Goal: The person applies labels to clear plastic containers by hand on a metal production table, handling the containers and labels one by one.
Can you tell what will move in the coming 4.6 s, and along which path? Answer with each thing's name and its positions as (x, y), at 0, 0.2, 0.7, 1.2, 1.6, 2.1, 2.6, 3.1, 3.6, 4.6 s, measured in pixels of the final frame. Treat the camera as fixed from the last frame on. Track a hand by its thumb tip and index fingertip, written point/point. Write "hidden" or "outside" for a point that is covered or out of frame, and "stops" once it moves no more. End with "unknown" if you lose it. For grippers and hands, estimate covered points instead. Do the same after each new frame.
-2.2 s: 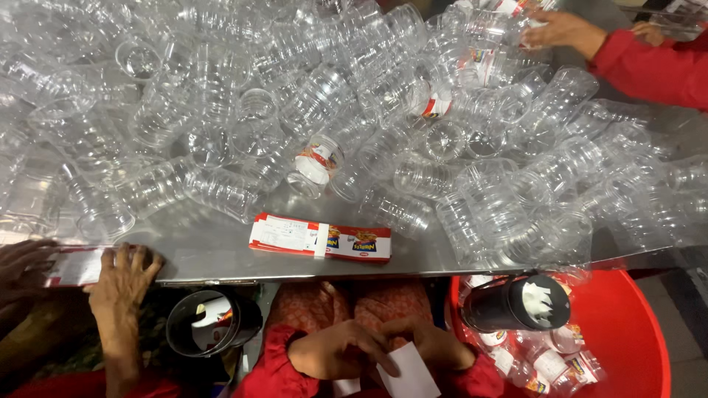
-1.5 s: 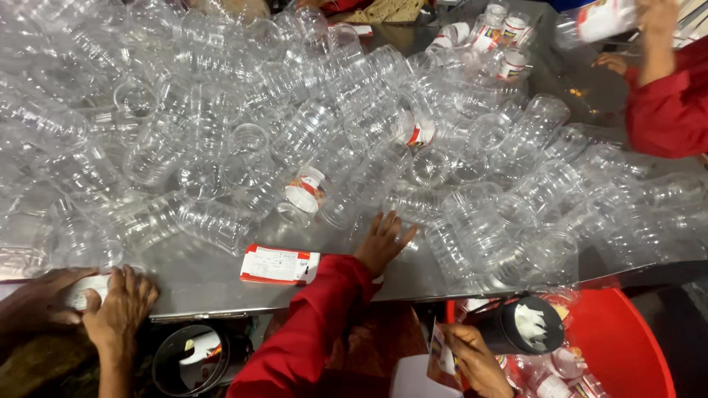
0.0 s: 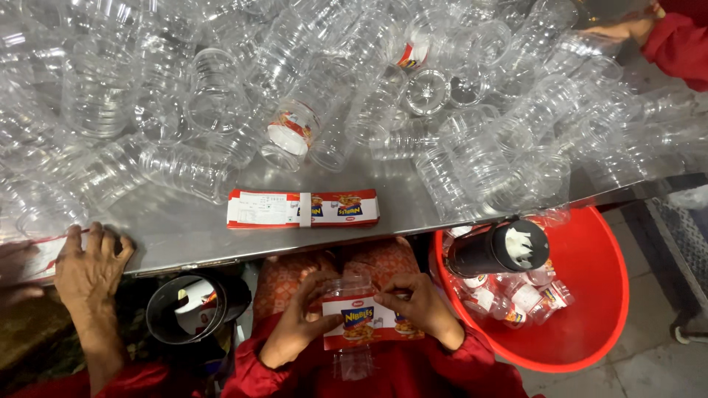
clear plastic jar: (351, 326) (350, 328) (352, 328) (349, 318) (316, 255) (342, 275) (343, 274) (347, 282) (585, 280) hidden
red and white Nibbles label: (371, 321) (370, 321) (369, 320) (353, 296) (325, 282) (339, 277) (342, 279) (345, 281) (601, 272) hidden
left hand: (340, 320)/(336, 277) (342, 323)/(338, 279) (341, 321)/(338, 279) (324, 300)/(327, 291) (281, 259)/(291, 259) (315, 278)/(317, 282) (317, 291)/(321, 281) (323, 291)/(329, 293) (346, 233)/(335, 205) (333, 203)/(327, 208)
right hand: (378, 298)/(381, 300) (377, 298)/(381, 300) (373, 297)/(377, 298) (374, 304)/(358, 286) (350, 296)/(354, 266) (367, 296)/(360, 282) (364, 284)/(360, 270) (387, 273)/(391, 231) (622, 282)/(612, 264) (423, 239)/(424, 221)

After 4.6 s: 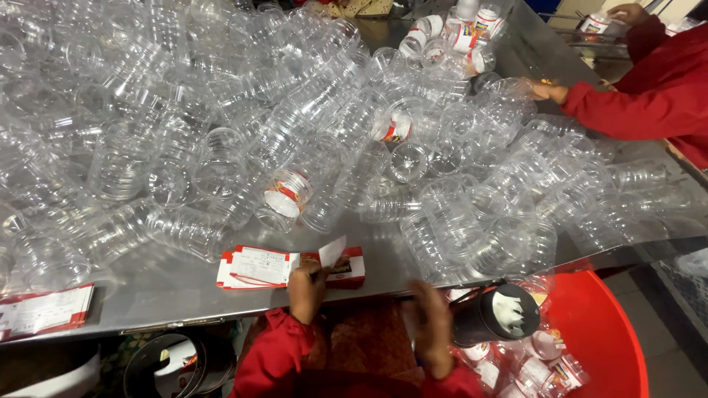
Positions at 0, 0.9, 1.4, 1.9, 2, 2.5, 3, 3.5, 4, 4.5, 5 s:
red and white Nibbles label: (330, 254) (343, 333) (352, 357) (337, 375) (337, 375) (342, 377) (366, 357) (344, 379) (348, 350) (298, 329) (347, 324)
left hand: (327, 267)/(321, 271) (339, 337)/(330, 334) (353, 352)/(353, 341) (360, 361)/(362, 351) (363, 360)/(363, 351) (359, 365)/(360, 358) (356, 365)/(354, 349) (360, 364)/(358, 357) (333, 347)/(334, 338) (277, 333)/(257, 301) (341, 355)/(336, 312)
right hand: (412, 303)/(413, 285) (405, 298)/(389, 280) (356, 342)/(360, 334) (358, 357)/(359, 346) (362, 350)/(362, 346) (357, 357)/(358, 344) (409, 316)/(399, 319) (363, 353)/(363, 348) (419, 310)/(410, 302) (355, 349)/(357, 317) (348, 368)/(362, 356)

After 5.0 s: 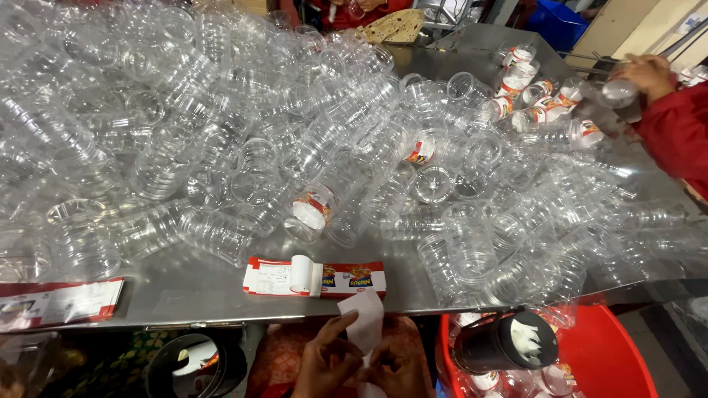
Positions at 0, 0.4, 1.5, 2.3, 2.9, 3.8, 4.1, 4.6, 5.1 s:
red and white Nibbles label: (363, 329) (356, 324) (358, 338) (342, 329) (395, 377) (417, 339) (421, 330) (434, 348) outside
clear plastic jar: hidden hidden hidden hidden hidden (313, 204) (294, 234) (353, 387) outside
left hand: (356, 360)/(353, 316) (355, 361)/(346, 315) (326, 350)/(334, 316) (305, 331)/(317, 296) (346, 383)/(381, 373) (319, 218)/(321, 213) (289, 257)/(297, 250) (331, 349)/(339, 350) (360, 391)/(368, 350)
right hand: (360, 374)/(375, 363) (364, 362)/(366, 346) (521, 326)/(513, 327) (515, 323)/(518, 312) (435, 343)/(421, 344) (419, 315)/(410, 312) (425, 301)/(426, 312) (439, 333)/(436, 337) (395, 377)/(397, 377)

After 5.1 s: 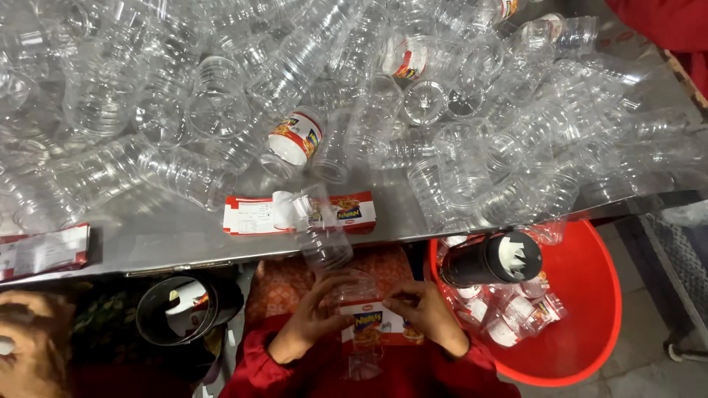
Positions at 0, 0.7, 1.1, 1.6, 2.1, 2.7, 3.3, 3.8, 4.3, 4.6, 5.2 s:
red and white Nibbles label: (378, 324) (376, 326) (375, 320) (371, 318) (369, 317) (363, 254) (370, 262) (347, 263) (355, 239) (357, 247) (375, 244)
clear plastic jar: (361, 328) (358, 325) (360, 325) (359, 323) (359, 323) (364, 263) (376, 239) (361, 217) (354, 232) (356, 244) (375, 244)
left hand: (350, 320)/(357, 282) (349, 323)/(351, 275) (349, 324)/(353, 276) (347, 320)/(352, 276) (349, 319)/(352, 276) (344, 251)/(334, 239) (336, 213)/(328, 239) (321, 224)/(326, 230) (327, 259)/(331, 269) (339, 273)/(329, 278) (353, 283)/(340, 255)
right hand: (386, 303)/(388, 302) (387, 305)/(387, 304) (386, 300)/(389, 300) (381, 299)/(383, 296) (381, 300)/(385, 292) (400, 276)/(379, 231) (379, 285)/(380, 246) (376, 327)/(376, 290) (385, 258)/(382, 242) (379, 256)/(383, 246) (371, 256)/(360, 219)

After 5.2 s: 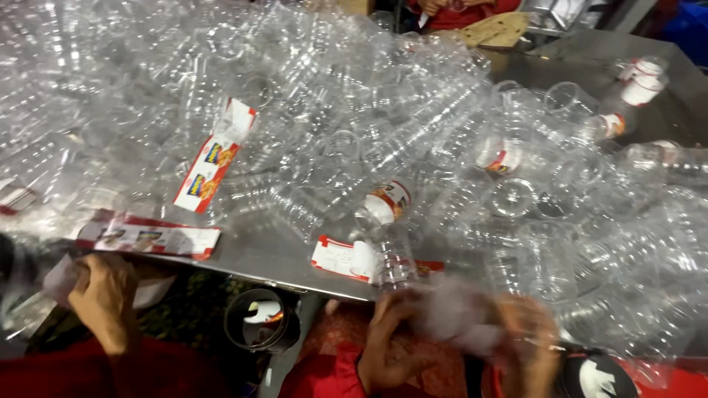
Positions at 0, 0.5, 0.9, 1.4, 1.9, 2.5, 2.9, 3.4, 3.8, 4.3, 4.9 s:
clear plastic jar: (395, 259) (396, 255) (383, 250) (346, 165) hidden hidden hidden hidden hidden hidden hidden
red and white Nibbles label: hidden hidden hidden hidden hidden hidden hidden (409, 272) (485, 238) (409, 329) (420, 357)
left hand: (422, 347)/(419, 314) (399, 301)/(418, 284) (377, 271)/(373, 252) (326, 176)/(326, 181) (375, 205)/(372, 187) (388, 242)/(370, 228) (393, 288)/(395, 265) (389, 293)/(398, 262) (392, 287)/(393, 245) (408, 344)/(421, 319) (164, 267)/(171, 254)
right hand: (448, 324)/(443, 287) (482, 318)/(484, 299) (599, 372)/(612, 368) outside outside (409, 299)/(414, 267) (424, 294)/(417, 279) (434, 289)/(433, 283) (553, 286)/(554, 284) (429, 339)/(427, 321) (433, 352)/(433, 340)

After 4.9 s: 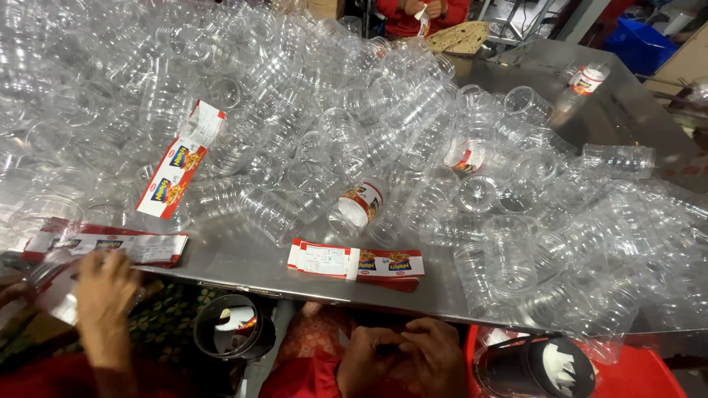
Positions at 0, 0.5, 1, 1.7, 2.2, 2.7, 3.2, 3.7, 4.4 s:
red and white Nibbles label: (396, 352) (418, 348) (357, 307) (398, 322) (398, 324) (408, 341) (403, 332) (402, 341) (403, 344)
left hand: (126, 278)/(132, 263) (239, 232)/(243, 223) (339, 298)/(323, 290) (394, 351)/(394, 302) (396, 352)/(393, 313) (398, 359)/(397, 319) (396, 355)/(400, 323) (401, 366)/(400, 322) (402, 365)/(402, 325)
right hand: (408, 346)/(408, 334) (448, 325)/(443, 330) (403, 352)/(401, 327) (402, 356)/(405, 343) (409, 346)/(403, 336) (443, 339)/(432, 345) (413, 358)/(408, 345) (409, 362)/(409, 350) (411, 364)/(409, 354)

